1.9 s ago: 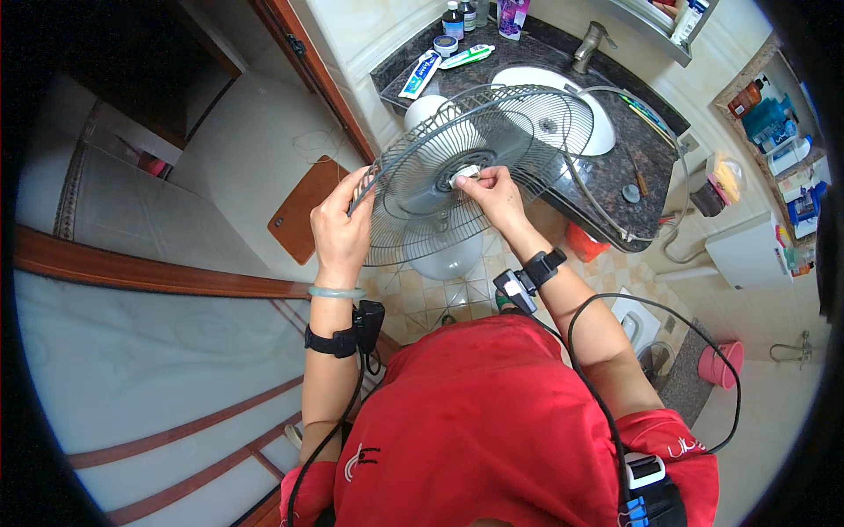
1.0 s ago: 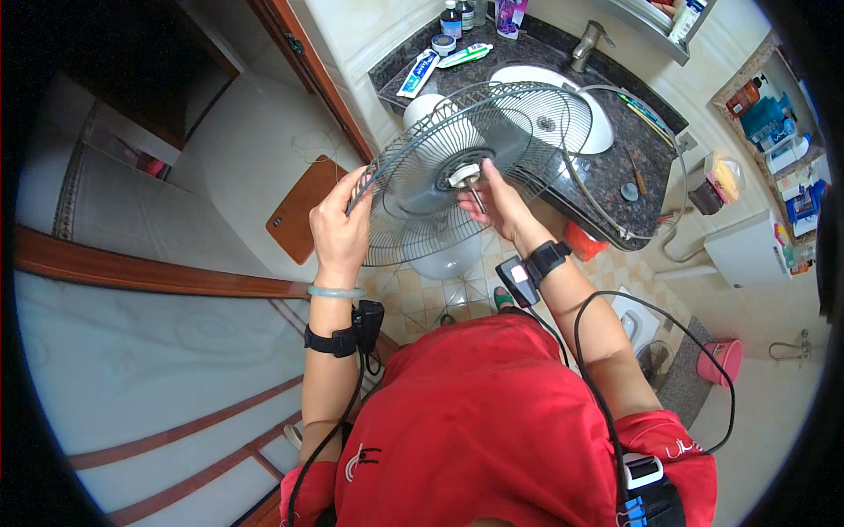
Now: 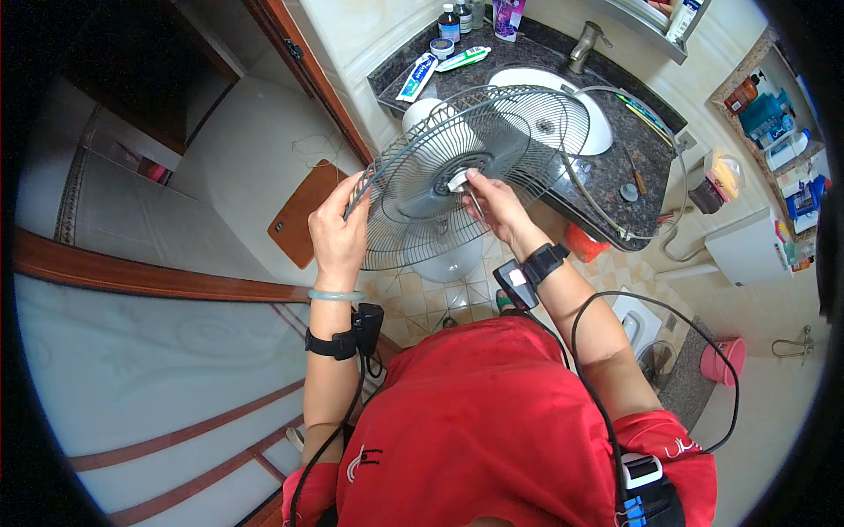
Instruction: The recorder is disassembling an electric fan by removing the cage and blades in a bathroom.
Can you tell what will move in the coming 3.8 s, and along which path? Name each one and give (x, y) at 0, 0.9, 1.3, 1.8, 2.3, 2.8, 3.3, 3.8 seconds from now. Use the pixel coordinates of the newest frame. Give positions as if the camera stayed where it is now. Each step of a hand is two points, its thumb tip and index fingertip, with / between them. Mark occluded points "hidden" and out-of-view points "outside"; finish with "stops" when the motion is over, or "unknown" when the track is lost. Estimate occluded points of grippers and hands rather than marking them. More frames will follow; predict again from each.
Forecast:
gray wire rear fan guard: (456, 174) (456, 173) (459, 173) (460, 177) (475, 192) (489, 230) (514, 261) (525, 251)
white plastic guard lock nut: (460, 180) (465, 193) (470, 200) (471, 203) (488, 225) (560, 287) (629, 259) (614, 180)
left hand: (367, 189)/(361, 172) (368, 189)/(360, 171) (369, 191)/(363, 173) (369, 194)/(363, 177) (376, 203)/(373, 183) (377, 214)/(377, 196) (465, 243)/(469, 226) (479, 259)/(472, 246)
right hand: (475, 169)/(463, 187) (474, 172)/(459, 187) (487, 185)/(473, 194) (483, 180)/(463, 194) (503, 204)/(486, 218) (569, 272)/(556, 276) (638, 252)/(632, 248) (626, 176)/(627, 174)

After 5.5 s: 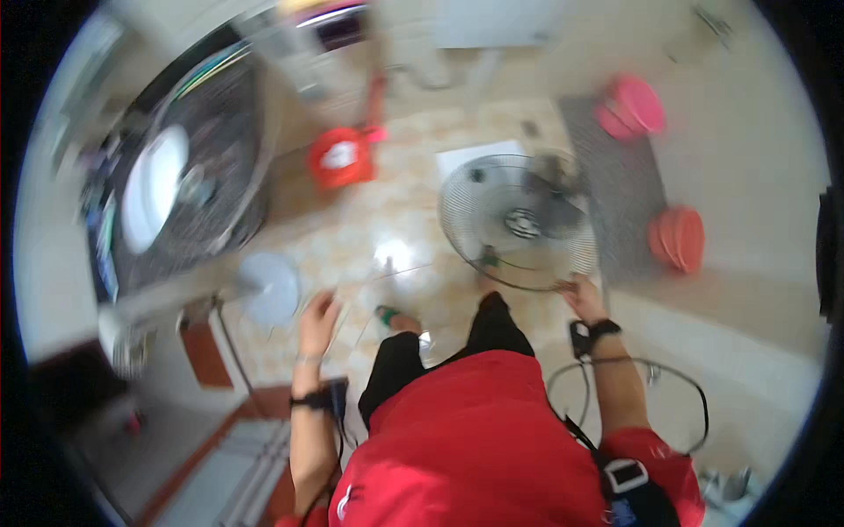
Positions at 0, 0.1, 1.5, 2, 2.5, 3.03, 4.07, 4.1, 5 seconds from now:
gray wire rear fan guard: (520, 221) (559, 215) (567, 182) (567, 182) (567, 182) hidden hidden hidden hidden
left hand: (341, 305)/(335, 294) (365, 318)/(360, 313) (460, 301)/(454, 302) (446, 302)/(439, 302) (327, 380)/(327, 381) (262, 411)/(269, 410) (186, 404)/(187, 401) (187, 407)/(188, 403) (229, 430)/(230, 428)
right hand: (569, 282)/(566, 278) (576, 277)/(570, 276) (564, 247)/(556, 250) (573, 286)/(573, 289) (410, 244)/(413, 241) (171, 337)/(183, 341) (123, 406)/(122, 395) (124, 404)/(123, 394) (123, 419)/(124, 414)

